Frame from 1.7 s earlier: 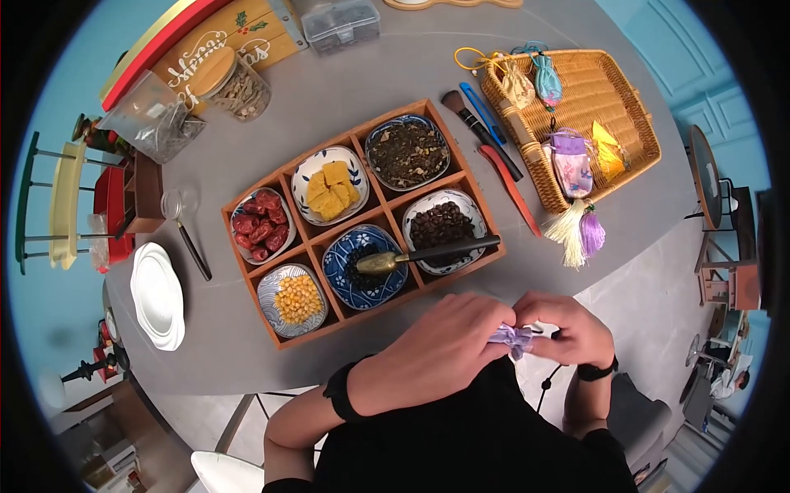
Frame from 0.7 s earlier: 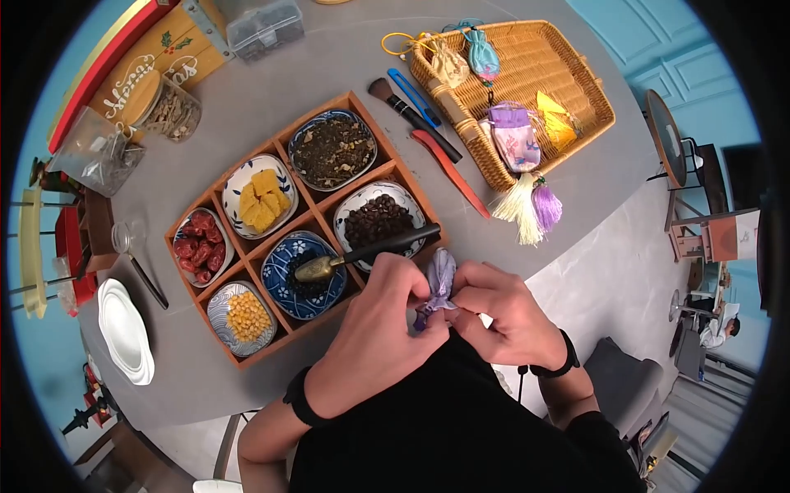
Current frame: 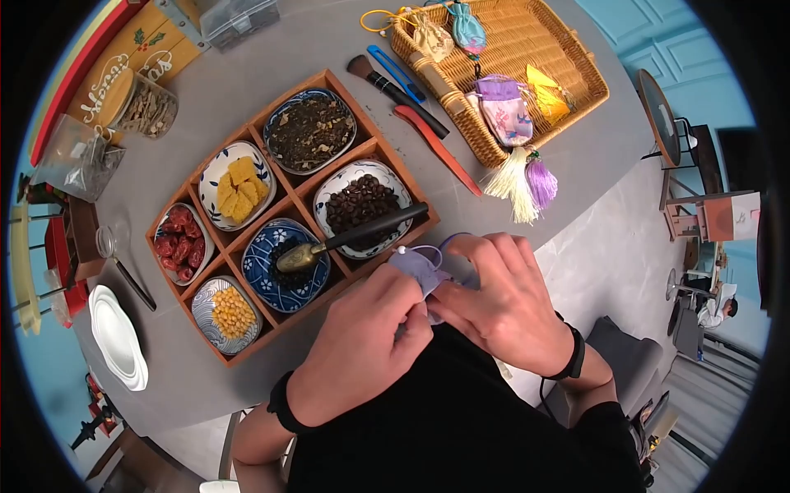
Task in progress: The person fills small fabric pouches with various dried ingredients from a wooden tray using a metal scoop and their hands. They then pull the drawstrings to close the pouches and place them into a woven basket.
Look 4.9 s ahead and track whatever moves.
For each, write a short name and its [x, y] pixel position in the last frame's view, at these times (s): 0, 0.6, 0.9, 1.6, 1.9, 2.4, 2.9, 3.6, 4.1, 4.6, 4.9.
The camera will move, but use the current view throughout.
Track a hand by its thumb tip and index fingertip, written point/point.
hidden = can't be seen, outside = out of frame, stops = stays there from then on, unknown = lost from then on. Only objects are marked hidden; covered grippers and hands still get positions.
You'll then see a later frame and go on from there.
purple drawstring pouch: [417, 272] [363, 335] [342, 340] [325, 250] [338, 230] [342, 219] [348, 221] [309, 230] [287, 254] [330, 223] [312, 222]
brass scoop with black handle: [342, 239] [342, 239] [342, 239] [432, 193] [432, 202] [433, 207] [431, 206] [438, 204] [432, 239] [377, 222] [419, 218]
left hand: [417, 311]/[411, 307] [389, 362]/[370, 282] [355, 365]/[352, 299] [325, 275]/[309, 226] [330, 258]/[316, 207] [332, 246]/[319, 196] [332, 244]/[327, 194] [304, 263]/[315, 196] [287, 291]/[307, 216] [324, 248]/[329, 194] [305, 246]/[309, 188]
right hand: [447, 314]/[445, 294] [393, 366]/[393, 326] [404, 259]/[399, 214] [476, 217]/[477, 195] [475, 228]/[476, 208] [477, 231]/[476, 210] [472, 231]/[471, 208] [480, 230]/[478, 205] [487, 251]/[482, 220] [444, 231]/[427, 204] [480, 231]/[468, 202]

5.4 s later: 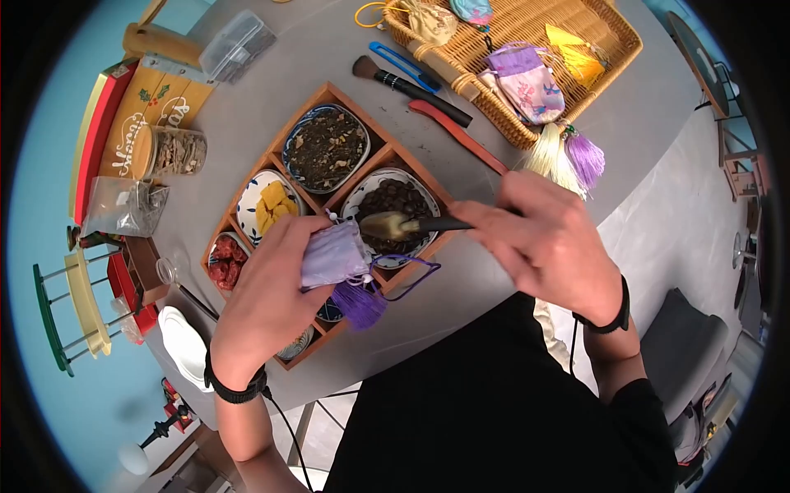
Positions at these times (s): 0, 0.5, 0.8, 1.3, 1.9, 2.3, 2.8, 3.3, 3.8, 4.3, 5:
purple drawstring pouch: [333, 255] [241, 285] [200, 298] [189, 290] [453, 167] [626, 84] [535, 78] stops
teal drawstring pouch: [472, 11] [472, 11] [472, 11] [472, 11] [472, 11] [472, 11] [472, 11] outside [515, 281] [453, 323] [479, 327]
brass scoop with black handle: [430, 224] [442, 189] [415, 199] [364, 243] stops
left hand: [322, 283]/[324, 227] [247, 306]/[230, 270] [196, 315]/[198, 279] [185, 308]/[181, 275] [351, 333]/[351, 271] [314, 346]/[303, 299] [291, 342]/[276, 303] [304, 354]/[291, 318] [424, 364]/[407, 302] [439, 335]/[441, 314] [460, 330]/[453, 317]
right hand: [485, 237]/[467, 211] [474, 207]/[462, 184] [443, 213]/[424, 191] [382, 240]/[340, 205] [453, 149]/[421, 79] [636, 59]/[620, 47] [519, 29]/outside outside [485, 326]/[496, 284] [470, 326]/[459, 294] [502, 324]/[483, 317]

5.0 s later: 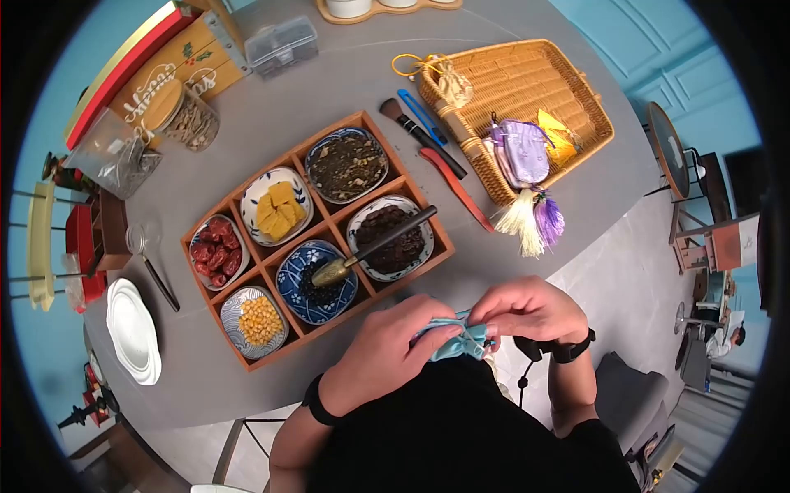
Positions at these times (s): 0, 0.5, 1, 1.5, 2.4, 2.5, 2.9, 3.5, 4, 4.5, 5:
teal drawstring pouch: [457, 339] [461, 335] [447, 327] [464, 290] [464, 288] [463, 290] [456, 308] [341, 363] [276, 326] [293, 294] [288, 297]
brass scoop with black handle: [367, 253] [367, 253] [367, 253] [367, 253] [367, 253] [367, 253] [367, 253] [367, 253] [362, 254] [392, 261] [389, 262]
left hand: [452, 330]/[445, 320] [460, 326]/[456, 316] [448, 310]/[441, 300] [465, 310]/[455, 281] [448, 290]/[436, 299] [464, 307]/[451, 309] [466, 351]/[448, 284] [372, 382]/[341, 331] [276, 345]/[256, 312] [270, 322]/[263, 278] [266, 329]/[261, 282]
right hand: [485, 328]/[468, 323] [483, 335]/[475, 333] [465, 333]/[463, 328] [474, 315]/[481, 313] [485, 327]/[469, 315] [487, 314]/[482, 297] [480, 331]/[484, 292] [382, 422]/[362, 362] [402, 251]/[391, 232] [434, 268]/[434, 250] [426, 271]/[428, 253]

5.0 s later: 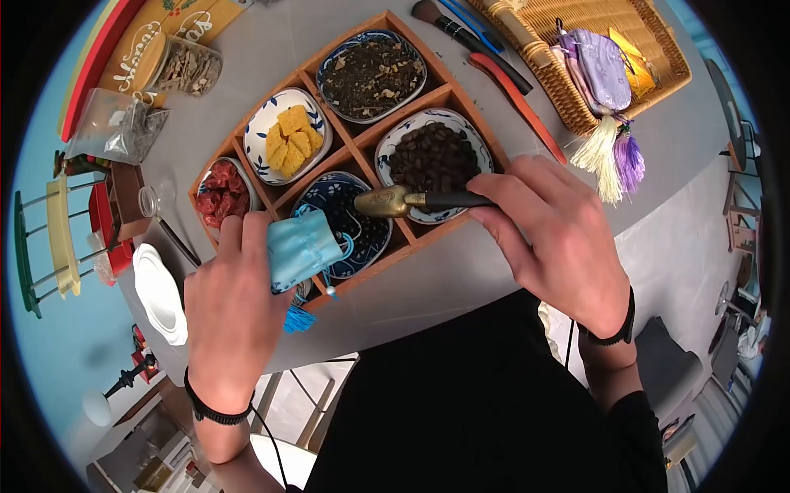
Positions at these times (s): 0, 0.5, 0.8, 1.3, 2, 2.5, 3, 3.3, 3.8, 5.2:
teal drawstring pouch: [302, 249] [300, 247] [298, 255] [256, 305] [179, 318] [325, 404] [750, 273] hidden [665, 69] [609, 69]
brass scoop with black handle: [432, 200] [432, 194] [434, 195] [422, 194] [397, 182] stops
left hand: [276, 289]/[262, 235] [262, 282]/[262, 230] [261, 290]/[264, 239] [287, 318]/[240, 264] [227, 335]/[151, 291] [340, 382]/[319, 358] [271, 387]/[278, 394] [217, 381]/[242, 393] [202, 334]/[228, 347] [342, 360]/[355, 368]
right hand: [484, 216]/[486, 190] [485, 210]/[489, 190] [486, 212]/[489, 189] [476, 197]/[475, 172] [389, 312]/[306, 170] [350, 408]/[333, 367] unknown

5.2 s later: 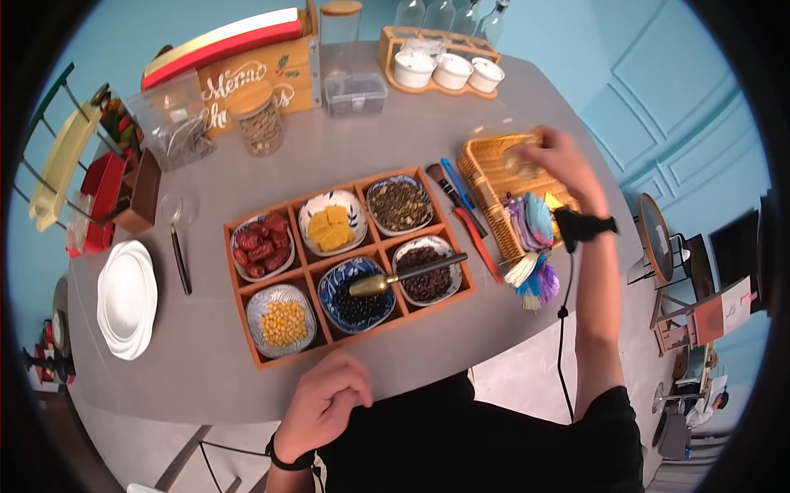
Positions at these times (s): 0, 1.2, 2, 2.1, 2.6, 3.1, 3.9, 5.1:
gold drawstring pouch: [522, 159] [452, 358] [434, 350] [431, 348] [430, 356] [408, 368] [290, 406] [247, 329]
left hand: [348, 386]/[365, 388] [452, 363]/[448, 338] [424, 355]/[416, 351] [428, 357]/[418, 355] [425, 364]/[418, 364] [409, 401]/[396, 339] [304, 416]/[279, 371] [224, 343]/[231, 312]
right hand: [518, 147]/[524, 147] [478, 371]/[465, 338] [465, 363]/[457, 353] [462, 364]/[455, 362] [449, 368]/[450, 361] [428, 392]/[441, 363] [400, 373]/[392, 349] [462, 271]/[459, 260]

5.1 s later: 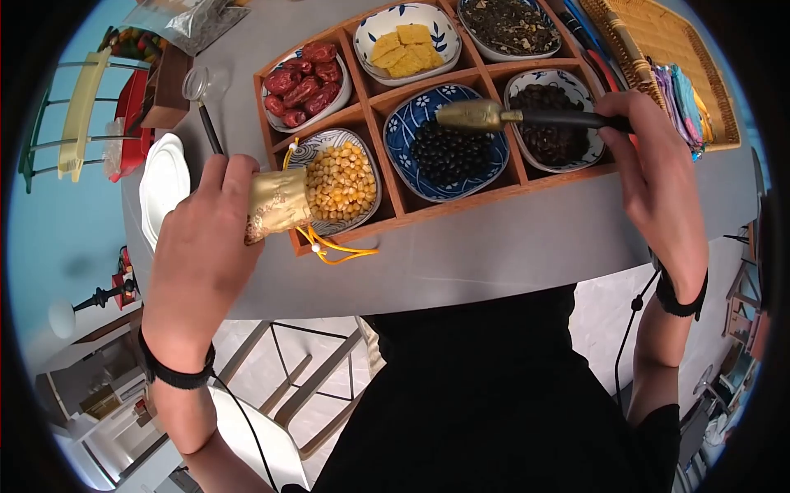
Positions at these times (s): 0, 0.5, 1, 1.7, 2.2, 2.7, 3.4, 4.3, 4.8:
gold drawstring pouch: [278, 203] [270, 227] [282, 219] [258, 214] [175, 210] [195, 86] hidden [683, 107] [683, 107]
brass scoop with black handle: [527, 117] [359, 220] [384, 197] [436, 160] [557, 115] [521, 124] stops
left hand: [242, 227]/[245, 183] [276, 255]/[260, 194] [264, 242]/[260, 187] [255, 243]/[237, 187] [200, 236]/[191, 194] [128, 127]/[222, 45] [210, 170]/[236, 135] [214, 137]/[219, 137] [224, 133]/[235, 128]
right hand: [614, 133]/[613, 111] [488, 227]/[436, 186] [494, 221]/[434, 177] [560, 192]/[541, 145] [626, 133]/[612, 112] [645, 117]/[618, 32] unknown

